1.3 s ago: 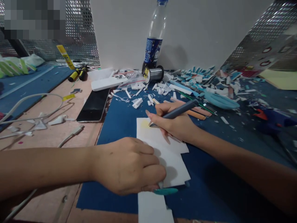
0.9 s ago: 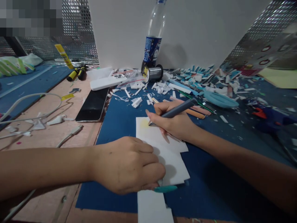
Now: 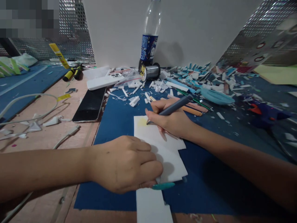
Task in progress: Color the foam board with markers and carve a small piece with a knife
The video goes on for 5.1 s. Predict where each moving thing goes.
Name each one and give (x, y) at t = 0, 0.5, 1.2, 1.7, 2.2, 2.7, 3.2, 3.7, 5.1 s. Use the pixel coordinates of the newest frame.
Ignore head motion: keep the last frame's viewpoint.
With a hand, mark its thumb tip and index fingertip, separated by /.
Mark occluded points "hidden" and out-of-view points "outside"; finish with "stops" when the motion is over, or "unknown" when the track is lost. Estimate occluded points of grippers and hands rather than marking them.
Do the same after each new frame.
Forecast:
white foam board piece: (161, 156) (161, 156) (161, 156) (161, 156) (161, 156) (161, 156) (161, 156) (161, 156) (160, 163)
dark gray marker: (172, 108) (171, 108) (180, 105) (173, 108) (175, 124) (184, 158) hidden hidden hidden
pink marker: (197, 107) (197, 107) (197, 107) (197, 107) (197, 107) (197, 107) (197, 107) (197, 107) (190, 66)
left hand: (160, 182)/(146, 178) (159, 182)/(146, 178) (146, 140)/(148, 141) (139, 131)/(143, 128) (135, 130)/(142, 132) (142, 158)/(139, 156) (146, 132)/(152, 121) (150, 151)/(152, 149) unknown
right hand: (146, 112)/(166, 118) (145, 112)/(165, 118) (153, 102)/(166, 111) (177, 90)/(183, 110) (189, 106)/(134, 136) unknown

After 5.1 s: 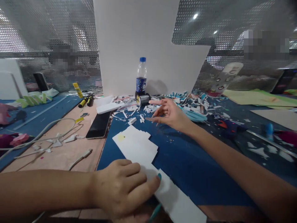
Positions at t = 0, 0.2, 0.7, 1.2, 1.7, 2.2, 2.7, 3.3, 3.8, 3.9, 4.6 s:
white foam board piece: (148, 161) (157, 158) (165, 152) (166, 142) (153, 154) stops
pink marker: (158, 103) (172, 112) (154, 132) (168, 128) (160, 134) (169, 116) (164, 119) (159, 132) (160, 135) stops
left hand: (149, 214)/(161, 181) outside/(172, 184) (146, 199)/(162, 175) (135, 151)/(142, 137) (134, 138)/(135, 141) (125, 121)/(127, 130) (131, 123)/(134, 125) (134, 134)/(134, 129) (136, 134)/(132, 128) stops
right hand: (152, 117)/(158, 106) (154, 111)/(164, 111) (153, 159)/(142, 128) (169, 147)/(158, 130) (151, 125)/(157, 145) (176, 99)/(170, 120) (151, 114)/(156, 122) (138, 135)/(154, 140) (138, 138)/(155, 141) stops

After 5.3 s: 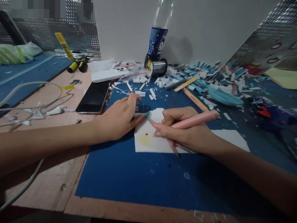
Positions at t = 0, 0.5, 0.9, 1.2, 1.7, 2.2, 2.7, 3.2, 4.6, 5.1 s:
pink marker: (188, 123) (190, 124) (190, 126) (190, 126) (195, 119) (188, 121) (190, 120) (191, 122) stops
right hand: (152, 127)/(180, 131) (153, 130)/(181, 134) (153, 134)/(183, 136) (153, 135)/(183, 136) (153, 124)/(185, 132) (151, 124)/(180, 128) (154, 122)/(183, 127) (156, 126)/(185, 129) (157, 137)/(186, 136) (154, 131)/(182, 133)

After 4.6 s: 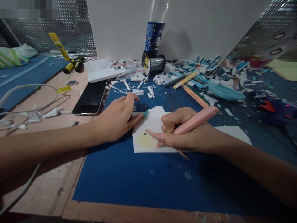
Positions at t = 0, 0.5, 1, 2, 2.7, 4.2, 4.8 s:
right hand: (155, 137)/(185, 135) (152, 131)/(182, 131) (151, 127)/(181, 129) (152, 132)/(182, 133) (152, 136)/(180, 137) (153, 137)/(186, 133) (152, 134)/(182, 134)

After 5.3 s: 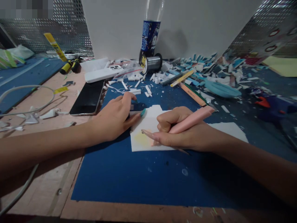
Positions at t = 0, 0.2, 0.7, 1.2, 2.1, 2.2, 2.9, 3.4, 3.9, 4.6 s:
pink marker: (187, 123) (187, 123) (186, 117) (186, 116) (188, 121) (188, 122) (188, 123) (188, 122) (194, 110) (196, 105)
right hand: (151, 136)/(184, 130) (151, 136)/(185, 130) (149, 122)/(178, 124) (149, 121)/(179, 124) (151, 133)/(182, 128) (152, 134)/(184, 129) (150, 136)/(179, 136) (153, 134)/(183, 131) (152, 114)/(182, 117) (154, 112)/(185, 120)

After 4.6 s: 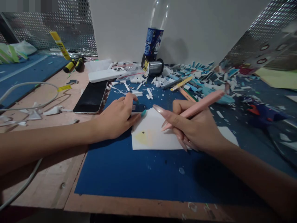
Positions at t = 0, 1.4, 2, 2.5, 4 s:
pink marker: (194, 110) (185, 116) (185, 116) (186, 118) (188, 123)
right hand: (157, 114)/(184, 122) (151, 120)/(179, 124) (153, 120)/(179, 125) (152, 123)/(180, 127) (154, 135)/(182, 132)

